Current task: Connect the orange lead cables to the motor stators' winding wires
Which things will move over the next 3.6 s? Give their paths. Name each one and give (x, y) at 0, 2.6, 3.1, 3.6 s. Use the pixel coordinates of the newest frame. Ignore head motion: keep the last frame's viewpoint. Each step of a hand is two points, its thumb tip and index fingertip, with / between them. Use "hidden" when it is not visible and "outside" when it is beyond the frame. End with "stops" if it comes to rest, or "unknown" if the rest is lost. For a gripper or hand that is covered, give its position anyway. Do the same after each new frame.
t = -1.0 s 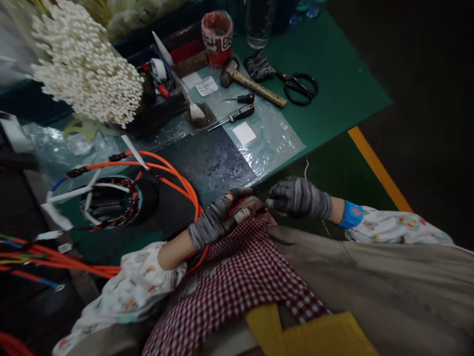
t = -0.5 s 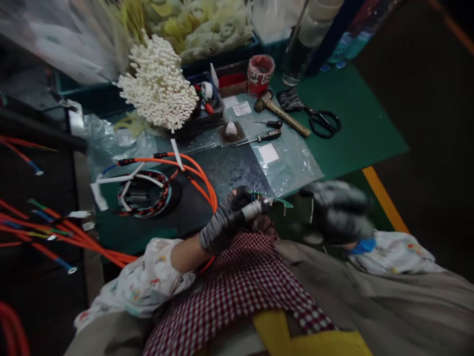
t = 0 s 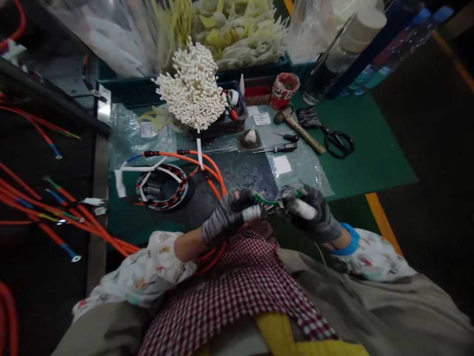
curved green circuit board: (270, 202) hidden (158, 189) (168, 200)
left hand: (273, 212)/(262, 212) (164, 200)/(179, 193) (179, 224)/(185, 204) (164, 195)/(158, 170)

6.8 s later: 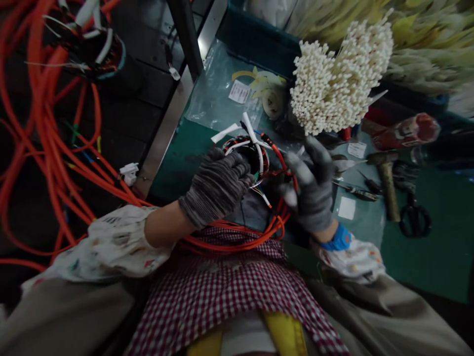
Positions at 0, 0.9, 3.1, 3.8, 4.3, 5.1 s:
white cable tie: (261, 195) hidden (252, 191) (250, 184) (249, 176) (249, 169)
left hand: (252, 188)/(261, 172) (251, 183)/(245, 180) (242, 184)/(240, 182) (243, 186)/(240, 183) (244, 188)/(241, 182) (239, 184)/(241, 183)
right hand: (276, 185)/(276, 158) (257, 185)/(255, 181) (260, 215)/(252, 208) (245, 176)/(245, 172) (248, 188)/(247, 184) (251, 140)/(245, 138)

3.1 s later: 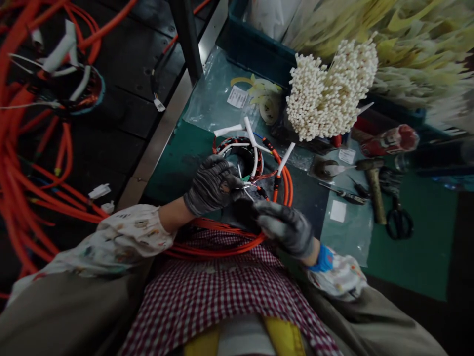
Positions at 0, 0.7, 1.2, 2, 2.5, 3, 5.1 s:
motor stator with orange lead cables: (240, 163) (239, 160) (238, 163) (236, 163) (232, 172) (228, 170) (231, 164)
curved green circuit board: (244, 181) hidden hidden hidden (234, 188) (235, 186) (240, 177)
white cable tie: (249, 194) (247, 186) (246, 178) (246, 171) (256, 175) hidden (259, 151)
left hand: (239, 187)/(237, 184) (239, 188)/(237, 185) (241, 190)/(238, 184) (236, 186)/(237, 186) (207, 178)/(218, 182) (219, 186)/(220, 186) (227, 192)/(223, 184)
right hand: (257, 217)/(249, 210) (243, 178)/(242, 174) (245, 191)/(244, 186) (248, 144)/(243, 141) (213, 158)/(203, 147) (294, 120)/(295, 116) (237, 218)/(232, 211)

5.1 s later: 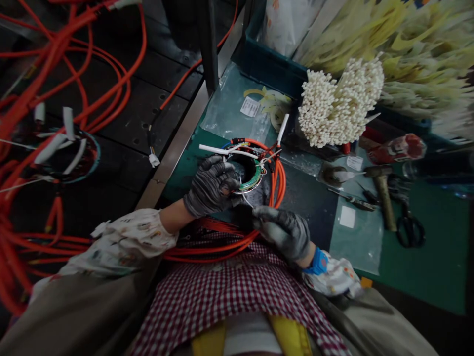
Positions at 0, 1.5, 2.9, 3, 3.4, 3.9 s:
motor stator with orange lead cables: (243, 168) (241, 167) (236, 163) (238, 170) (252, 206) (255, 208)
curved green circuit board: (252, 181) (253, 177) (242, 180) hidden hidden hidden
small white glue bottle: (341, 176) (341, 176) (331, 186) (276, 208) (261, 226) (268, 225)
white cable tie: (271, 156) (271, 156) (261, 157) (264, 166) (283, 223) (283, 217)
white cable tie: (247, 202) (245, 186) (236, 192) (239, 198) (254, 235) (253, 236)
left hand: (239, 195)/(235, 187) (240, 194)/(238, 187) (228, 157)/(229, 148) unknown
right hand: (251, 220)/(245, 213) (241, 197)/(241, 194) (321, 194)/(323, 193) (278, 212)/(280, 206) (255, 232)/(255, 212) (257, 228)/(256, 215)

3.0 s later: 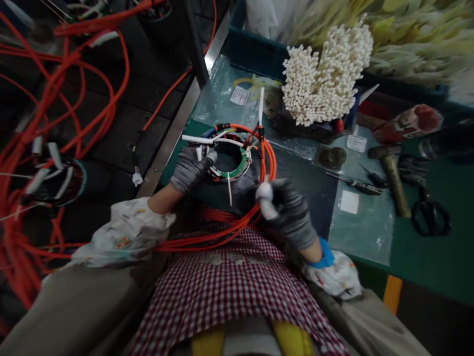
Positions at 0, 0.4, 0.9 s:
motor stator with orange lead cables: (229, 156) (236, 187) (239, 188)
small white glue bottle: (264, 191) (251, 210) (256, 208)
white cable tie: (254, 151) (266, 202) (265, 195)
white cable tie: (231, 184) (238, 214) (237, 215)
right hand: (266, 194)/(269, 188) (246, 216)/(245, 196) (244, 210)/(244, 198)

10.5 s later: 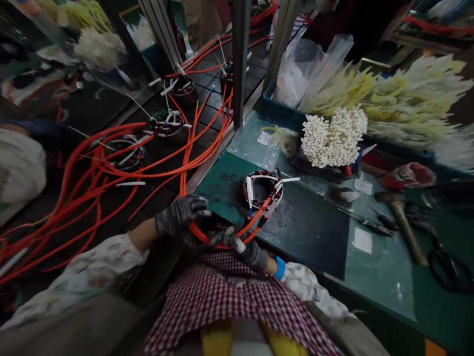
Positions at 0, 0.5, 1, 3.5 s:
motor stator with orange lead cables: (262, 191) (272, 189) (276, 188) (252, 181)
right hand: (227, 234)/(221, 244) (300, 234)/(293, 249) (316, 227)/(311, 220) (296, 283)/(285, 281)

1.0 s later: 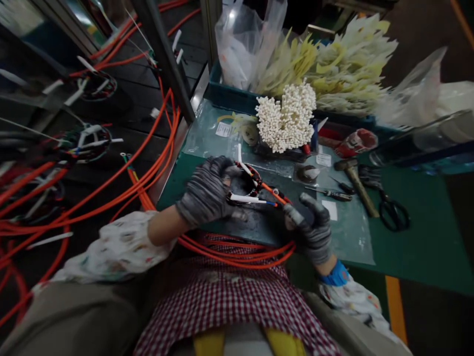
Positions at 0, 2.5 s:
motor stator with orange lead cables: (243, 184) (219, 181)
left hand: (246, 213)/(236, 176) (199, 205)/(206, 191)
right hand: (288, 213)/(282, 207) (279, 270)/(270, 271)

